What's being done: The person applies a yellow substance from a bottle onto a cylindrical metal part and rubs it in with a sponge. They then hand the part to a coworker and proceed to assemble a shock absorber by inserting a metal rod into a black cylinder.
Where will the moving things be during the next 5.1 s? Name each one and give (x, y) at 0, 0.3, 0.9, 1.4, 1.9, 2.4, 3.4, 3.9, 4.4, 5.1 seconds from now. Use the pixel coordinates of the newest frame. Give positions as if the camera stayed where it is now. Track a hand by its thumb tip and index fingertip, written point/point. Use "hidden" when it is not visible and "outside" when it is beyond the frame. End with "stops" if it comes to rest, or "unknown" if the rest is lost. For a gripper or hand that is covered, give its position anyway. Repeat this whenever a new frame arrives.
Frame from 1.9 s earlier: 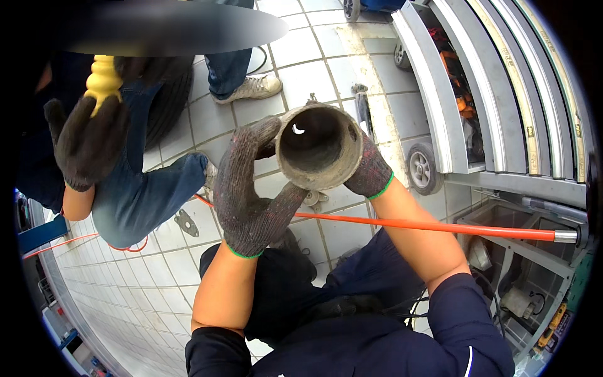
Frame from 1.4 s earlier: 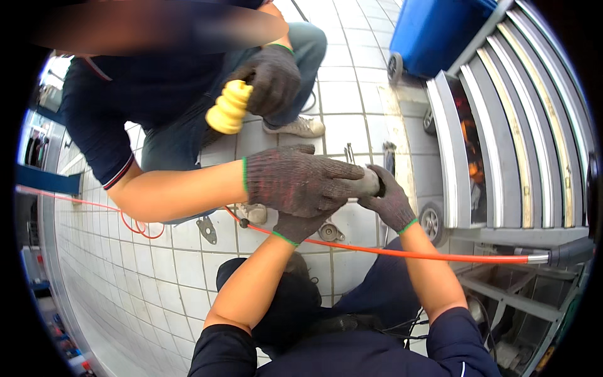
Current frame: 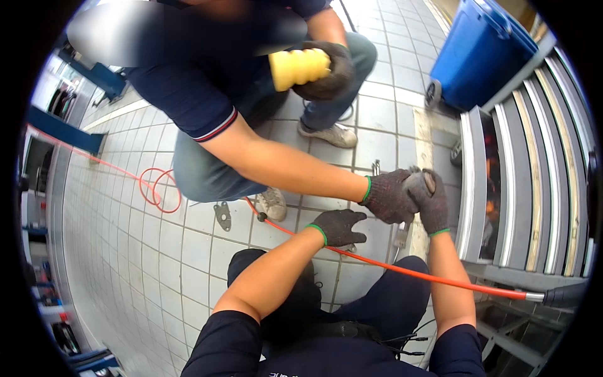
dirty grey cylindrical dust cover: (418, 185) (346, 149) (282, 174) stops
yellow ribbed foam bump stop: (299, 68) (299, 68) (328, 54) (201, 140) (201, 153) (231, 92) (255, 84) (252, 91) (247, 94) (238, 89)
glossy black cylindrical dust cover: hidden (296, 60) (297, 64) (297, 68) (301, 80) (276, 97) (338, 59) (281, 166) (253, 228) (243, 191)
left hand: (365, 238)/(363, 215) (337, 254)/(339, 227) (340, 60)/(320, 29) (167, 148)/(194, 129) (169, 161)/(188, 149) (248, 105)/(213, 87) (274, 98)/(248, 71) (258, 103)/(229, 72) (255, 108)/(226, 78) (260, 107)/(215, 75)
right hand: (411, 189)/(421, 170) (378, 190)/(380, 169) (393, 324)/(382, 318) (303, 78)/(316, 45) (292, 98)/(293, 63) (285, 119)/(280, 69) (312, 70)/(302, 63) (313, 172)/(277, 110) (299, 203)/(240, 171) (289, 195)/(234, 140)

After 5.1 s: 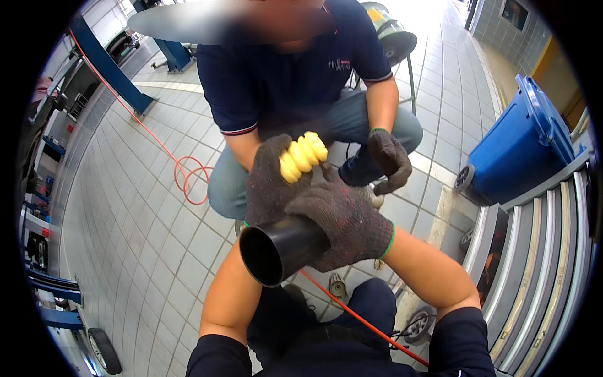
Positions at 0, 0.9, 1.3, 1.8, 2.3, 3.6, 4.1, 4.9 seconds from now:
yellow ribbed foam bump stop: (302, 156) (325, 152) (350, 135) (356, 159) (352, 172) stops
glossy black cylindrical dust cover: (285, 247) (411, 146) (392, 144) (375, 160) (369, 174) (355, 176) stops
left hand: (315, 177)/(289, 140) (297, 189)/(296, 167) (331, 156)/(337, 141) (327, 173)/(338, 160) (333, 199)/(342, 178) (323, 266)/(320, 249) (335, 277)/(337, 261) (331, 280)/(331, 264)
right hand: (315, 259)/(291, 211) (396, 169)/(372, 151) (393, 188)/(405, 159) (372, 167)/(370, 136) (366, 170)/(365, 158) (341, 260)/(340, 247) (285, 281)/(285, 269) (307, 265)/(309, 256)

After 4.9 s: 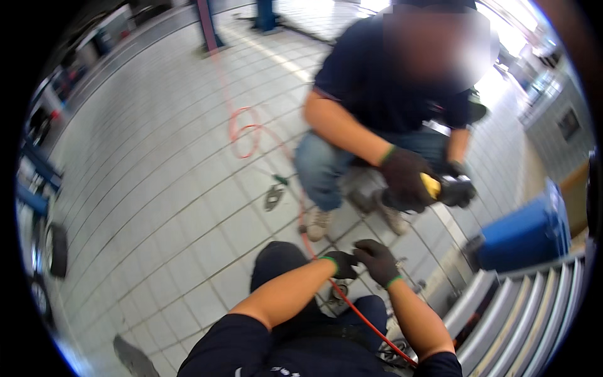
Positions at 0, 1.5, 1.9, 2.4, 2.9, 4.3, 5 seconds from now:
yellow ribbed foam bump stop: (430, 186) (393, 219) (400, 216) (405, 203) (326, 203) hidden hidden
glossy black cylindrical dust cover: (452, 189) (425, 220) (441, 230) (500, 232) (455, 272) hidden hidden
left hand: (355, 278)/(356, 264) (411, 238)/(438, 210) (421, 234)/(441, 214) (447, 231)/(445, 201) (377, 216)/(369, 193) unknown
right hand: (357, 252)/(358, 246) (426, 217)/(429, 207) (434, 239)/(447, 223) (476, 231)/(517, 224) (437, 272)/(484, 237) unknown

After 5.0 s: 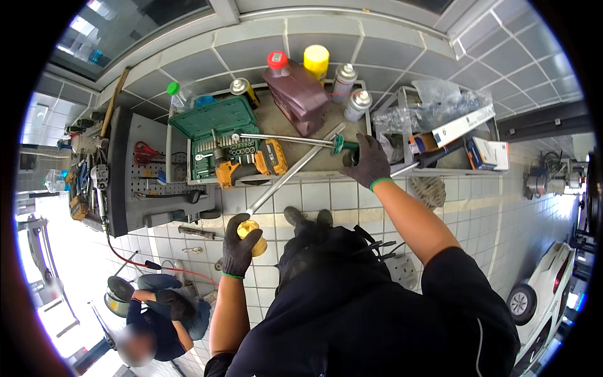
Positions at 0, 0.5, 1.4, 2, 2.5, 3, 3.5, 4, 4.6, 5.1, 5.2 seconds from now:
yellow ribbed foam bump stop: (251, 238) (243, 229) (252, 247) (353, 222) (406, 257) (340, 244) (348, 207) (368, 208) (357, 207) (348, 213) (348, 209)
yellow and black spray can: (245, 92) (245, 92) (229, 71) (375, 152) (414, 175) (400, 217) (385, 228) (394, 231) (391, 235) (383, 235) (383, 230)
left hand: (258, 231)/(250, 219) (247, 220)/(243, 211) (252, 234)/(239, 221) (348, 197)/(344, 171) (417, 264)/(395, 223) (357, 253)/(334, 230) (350, 225)/(335, 210) (357, 211)/(355, 203) (360, 221)/(352, 206) (355, 223)/(351, 219) (354, 220)/(350, 215)
right hand: (347, 165)/(360, 135) (397, 33)/(394, 30) (234, 78)/(226, 65) (382, 178)/(371, 109) (416, 167)/(419, 125) (393, 223)/(390, 175) (376, 235)/(375, 208) (387, 239)/(390, 213) (389, 246)/(387, 222) (382, 243)/(381, 220) (382, 239)/(381, 217)

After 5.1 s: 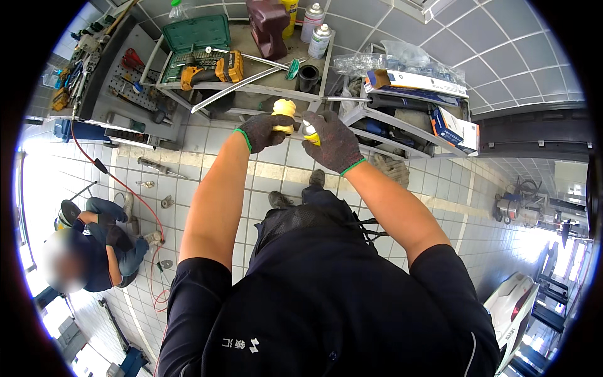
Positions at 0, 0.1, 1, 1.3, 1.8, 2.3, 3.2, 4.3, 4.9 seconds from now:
yellow ribbed foam bump stop: (284, 115) (285, 111) (235, 142) (232, 131) (299, 69) (286, 71) (281, 79) (256, 82) (295, 54)
glossy black cylindrical dust cover: (308, 78) (308, 78) (308, 78) (308, 78) (313, 78) (292, 84) (286, 89) (289, 83) (297, 80)
yellow and black spray can: (313, 136) (314, 130) (308, 34) (300, 39) (302, 35) stops
left hand: (288, 125)/(286, 125) (288, 122)/(287, 121) (238, 142)/(234, 142) (239, 134)/(229, 129) (302, 75)/(295, 67) (288, 76)/(281, 66) (287, 87)/(274, 87) (266, 78)/(258, 82) (296, 53)/(294, 51)
right hand: (309, 140)/(310, 110) (309, 136)/(311, 107) (304, 36)/(307, 13) (299, 42)/(296, 27) (312, 89)/(305, 65) (295, 90)/(291, 76) (289, 96)/(284, 78) (292, 87)/(287, 69) (305, 67)/(299, 45)

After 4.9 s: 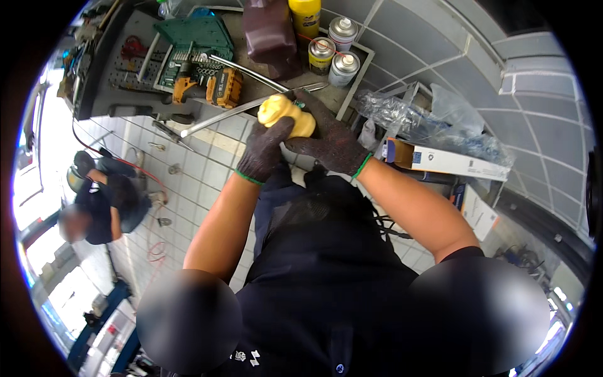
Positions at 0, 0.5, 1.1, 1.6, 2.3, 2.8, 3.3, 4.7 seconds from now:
yellow ribbed foam bump stop: (285, 116) (314, 121) (334, 126) (333, 120) (346, 124) (342, 125) (334, 116) (332, 120)
glossy black cylindrical dust cover: (296, 125) (301, 126) (330, 125) (328, 121) (333, 126) (335, 127) (328, 120) (328, 124)
left hand: (283, 120)/(290, 103) (309, 143)/(291, 104) (332, 130)/(330, 112) (333, 132)/(326, 106) (336, 130)/(332, 109) (338, 132)/(335, 109) (333, 126)/(328, 104) (332, 131)/(331, 107)
right hand: (290, 146)/(299, 95) (318, 139)/(303, 111) (328, 141)/(337, 119) (326, 136)/(334, 102) (338, 140)/(350, 120) (340, 139)/(348, 116) (327, 131)/(336, 103) (327, 132)/(333, 107)

